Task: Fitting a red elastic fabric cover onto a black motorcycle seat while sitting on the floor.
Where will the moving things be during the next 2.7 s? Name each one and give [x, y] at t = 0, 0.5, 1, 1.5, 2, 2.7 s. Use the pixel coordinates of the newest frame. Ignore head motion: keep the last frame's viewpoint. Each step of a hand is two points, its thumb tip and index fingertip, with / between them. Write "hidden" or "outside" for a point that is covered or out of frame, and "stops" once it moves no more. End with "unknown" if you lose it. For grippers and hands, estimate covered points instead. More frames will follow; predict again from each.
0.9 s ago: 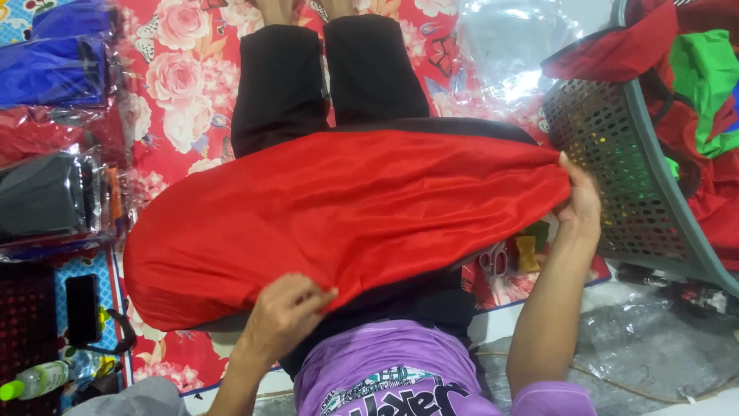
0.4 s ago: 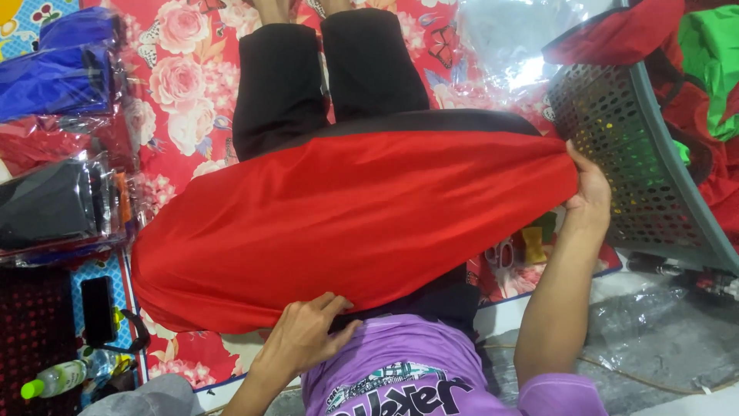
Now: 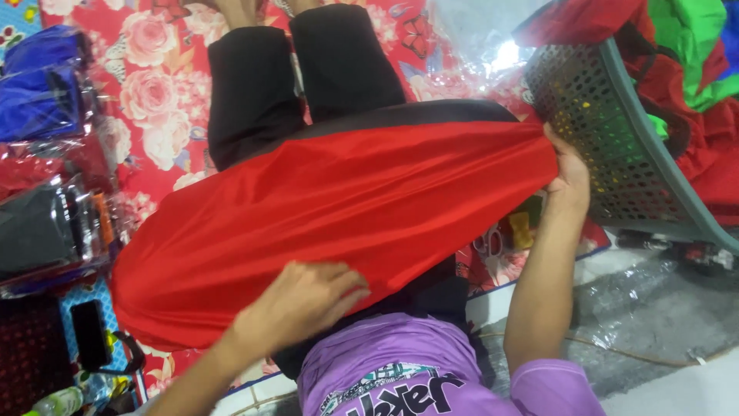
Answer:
red elastic fabric seat cover: [329, 220] [346, 227] [376, 206] [379, 206] [377, 207] [374, 199]
left hand: [358, 293]/[356, 286] [539, 103]/[523, 120] [511, 102]/[504, 110] [515, 96]/[515, 99] [502, 97]/[504, 97] [483, 98]/[475, 98]
right hand: [548, 130]/[541, 128] [576, 134]/[555, 134] [565, 149]/[558, 144] [538, 169]/[528, 150] [533, 164]/[523, 163] [522, 169]/[518, 167]

